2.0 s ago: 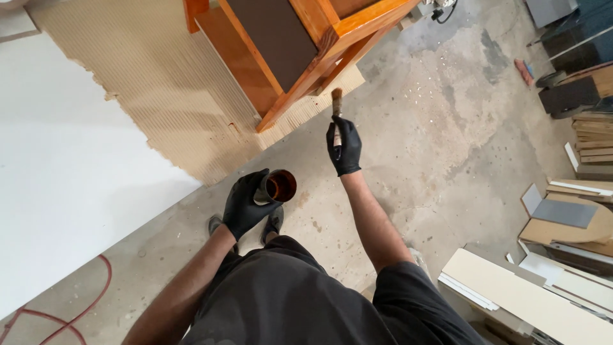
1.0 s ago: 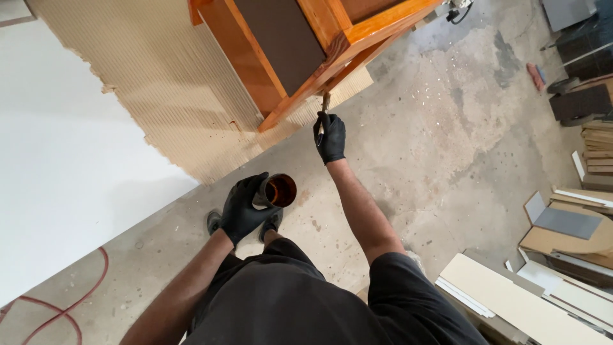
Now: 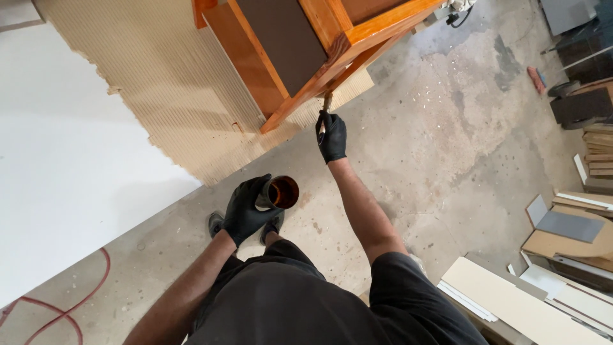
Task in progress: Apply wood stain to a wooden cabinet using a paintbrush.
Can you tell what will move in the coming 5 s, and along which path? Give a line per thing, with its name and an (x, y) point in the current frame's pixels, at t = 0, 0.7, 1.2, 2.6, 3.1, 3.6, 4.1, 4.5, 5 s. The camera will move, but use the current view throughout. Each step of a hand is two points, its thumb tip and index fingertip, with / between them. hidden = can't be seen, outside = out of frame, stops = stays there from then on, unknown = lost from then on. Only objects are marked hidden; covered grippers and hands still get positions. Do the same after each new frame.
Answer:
right hand: (322, 119)/(321, 110) (318, 121)/(317, 111) (322, 114)/(321, 106) (322, 118)/(323, 112) (320, 117)/(320, 111) (324, 118)/(324, 112) (318, 122)/(317, 114) (316, 118)/(315, 110) (313, 126)/(310, 117)

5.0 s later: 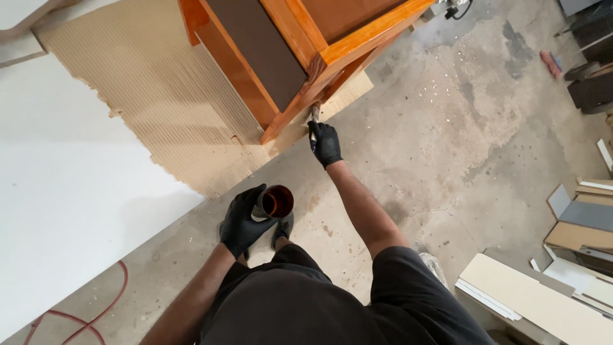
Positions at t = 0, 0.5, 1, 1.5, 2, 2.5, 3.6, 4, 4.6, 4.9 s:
paintbrush with white and blue handle: (314, 123) (322, 122) (336, 135) (338, 115) (345, 111) (354, 110) (347, 120) (387, 100) (364, 117) (405, 170)
metal can of wood stain: (274, 202) (278, 200) (274, 199) (268, 204) (266, 210) (271, 204) (281, 197) (289, 196) (300, 193) (316, 186)
left hand: (278, 216)/(263, 185) (283, 214)/(268, 184) (281, 212)/(264, 182) (275, 218)/(261, 188) (273, 226)/(262, 199) (275, 221)/(267, 193) (288, 214)/(277, 183) (298, 214)/(284, 182) (308, 210)/(295, 181) (318, 198)/(309, 172)
right hand: (312, 132)/(309, 124) (319, 131)/(316, 124) (335, 137)/(334, 131) (342, 110)/(337, 108) (352, 107)/(345, 105) (362, 107)/(352, 103) (353, 120)/(348, 113) (399, 97)/(383, 88) (371, 116)/(366, 113) (396, 170)/(403, 165)

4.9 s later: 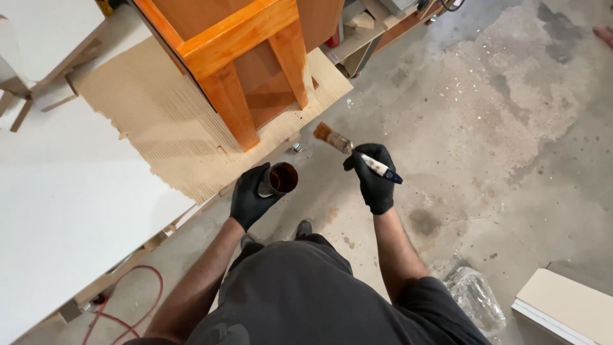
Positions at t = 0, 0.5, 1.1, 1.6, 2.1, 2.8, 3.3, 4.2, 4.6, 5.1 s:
paintbrush with white and blue handle: (356, 153) (318, 173) (300, 165) (297, 161) (306, 162) (323, 113) (323, 113) (321, 104) (328, 114) (331, 93)
metal can of wood stain: (279, 179) (294, 179) (271, 177) (260, 176) (255, 177) (267, 179) (286, 181) (282, 172) stops
left hand: (284, 191)/(270, 166) (294, 188)/(283, 161) (273, 188)/(254, 162) (261, 187)/(243, 161) (258, 190)/(240, 163) (282, 191)/(257, 168) (303, 188)/(275, 173) (301, 180)/(273, 164) (301, 181)/(271, 166) (304, 178)/(275, 161)
right hand: (347, 155)/(353, 149) (307, 176)/(311, 168) (294, 169)/(294, 164) (292, 160)/(293, 159) (301, 159)/(304, 157) (327, 114)/(323, 108) (326, 115)/(323, 109) (325, 107)/(318, 99) (331, 114)/(328, 109) (337, 96)/(332, 90)

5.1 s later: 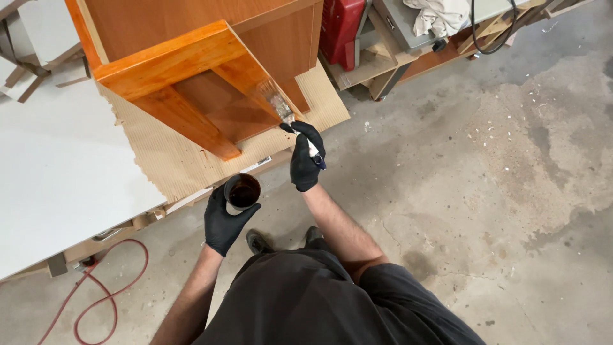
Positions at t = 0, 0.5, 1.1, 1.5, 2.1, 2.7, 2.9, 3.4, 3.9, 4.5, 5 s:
paintbrush with white and blue handle: (295, 127) (303, 136) (306, 143) (318, 139) (322, 139) (315, 144) (310, 138) (311, 145) (308, 137) (313, 145) (308, 139)
right hand: (300, 132)/(296, 124) (302, 134)/(300, 128) (305, 140)/(305, 135) (321, 138)/(319, 134) (323, 137)/(322, 133) (317, 144)/(316, 139) (311, 136)/(311, 131) (312, 145)/(311, 139) (309, 134)/(308, 128) (315, 144)/(314, 138) (309, 138)/(308, 131)

